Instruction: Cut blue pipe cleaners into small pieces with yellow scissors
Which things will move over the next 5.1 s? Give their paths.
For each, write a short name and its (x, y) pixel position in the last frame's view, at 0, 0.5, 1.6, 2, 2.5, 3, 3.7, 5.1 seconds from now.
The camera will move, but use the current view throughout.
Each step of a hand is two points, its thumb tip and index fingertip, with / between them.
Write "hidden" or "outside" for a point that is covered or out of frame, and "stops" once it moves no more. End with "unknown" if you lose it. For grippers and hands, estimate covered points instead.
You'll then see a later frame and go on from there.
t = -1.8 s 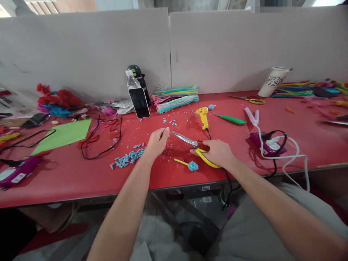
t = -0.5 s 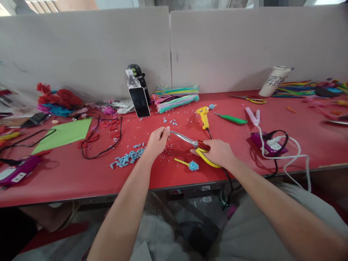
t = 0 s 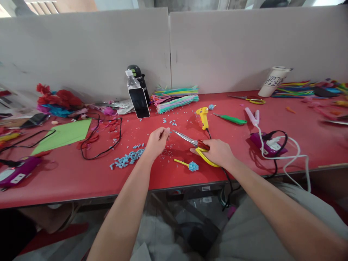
yellow and red handled scissors: (197, 144) (197, 144) (197, 144) (196, 145) (205, 137) (204, 140) (204, 140) (196, 142)
small blue pipe cleaner piece: (170, 130) (171, 131) (160, 133) hidden hidden hidden hidden hidden
left hand: (170, 130)/(168, 138) (169, 131)/(168, 137) (158, 133)/(156, 140) (144, 136)/(139, 142) (170, 124)/(170, 123) (172, 122)/(173, 121) (171, 121)/(170, 123) (171, 124)/(171, 130)
right hand: (194, 150)/(204, 151) (194, 151)/(205, 152) (194, 151)/(205, 152) (193, 152)/(204, 152) (203, 142)/(212, 146) (204, 144)/(212, 147) (202, 144)/(211, 147) (194, 148)/(204, 151)

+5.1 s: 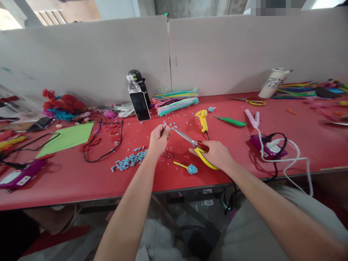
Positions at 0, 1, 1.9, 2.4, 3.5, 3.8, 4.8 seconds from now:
small blue pipe cleaner piece: (167, 127) (171, 126) (170, 123) (169, 131) stops
left hand: (171, 128)/(170, 133) (172, 126)/(175, 131) (170, 122)/(171, 129) (168, 129)/(167, 137) (170, 132)/(169, 139) stops

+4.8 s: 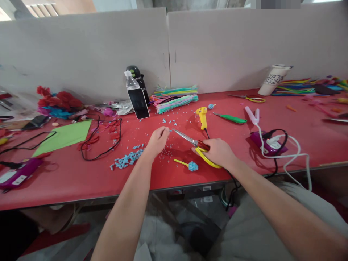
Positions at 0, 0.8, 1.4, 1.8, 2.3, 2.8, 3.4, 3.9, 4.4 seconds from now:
left hand: (169, 129)/(168, 137) (170, 129)/(168, 138) (170, 128)/(168, 138) (170, 128)/(167, 138) (169, 128)/(167, 138) (167, 129)/(165, 138) (146, 122)/(147, 124) (148, 121)/(147, 123) (141, 119)/(141, 123)

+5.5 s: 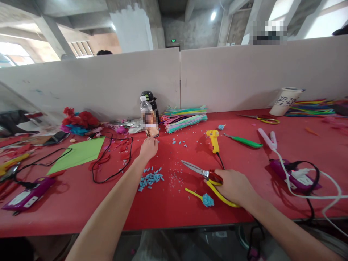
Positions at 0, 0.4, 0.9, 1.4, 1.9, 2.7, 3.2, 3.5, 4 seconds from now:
yellow and red handled scissors: (208, 175) (211, 168) (213, 172) (211, 173) stops
small blue pipe cleaner piece: hidden (171, 146) (177, 157) (178, 158) (179, 158) stops
left hand: (157, 140)/(157, 143) (170, 144)/(170, 153) (176, 156)/(175, 165) (177, 157)/(175, 166) (178, 158)/(175, 165) (181, 159)/(179, 167) stops

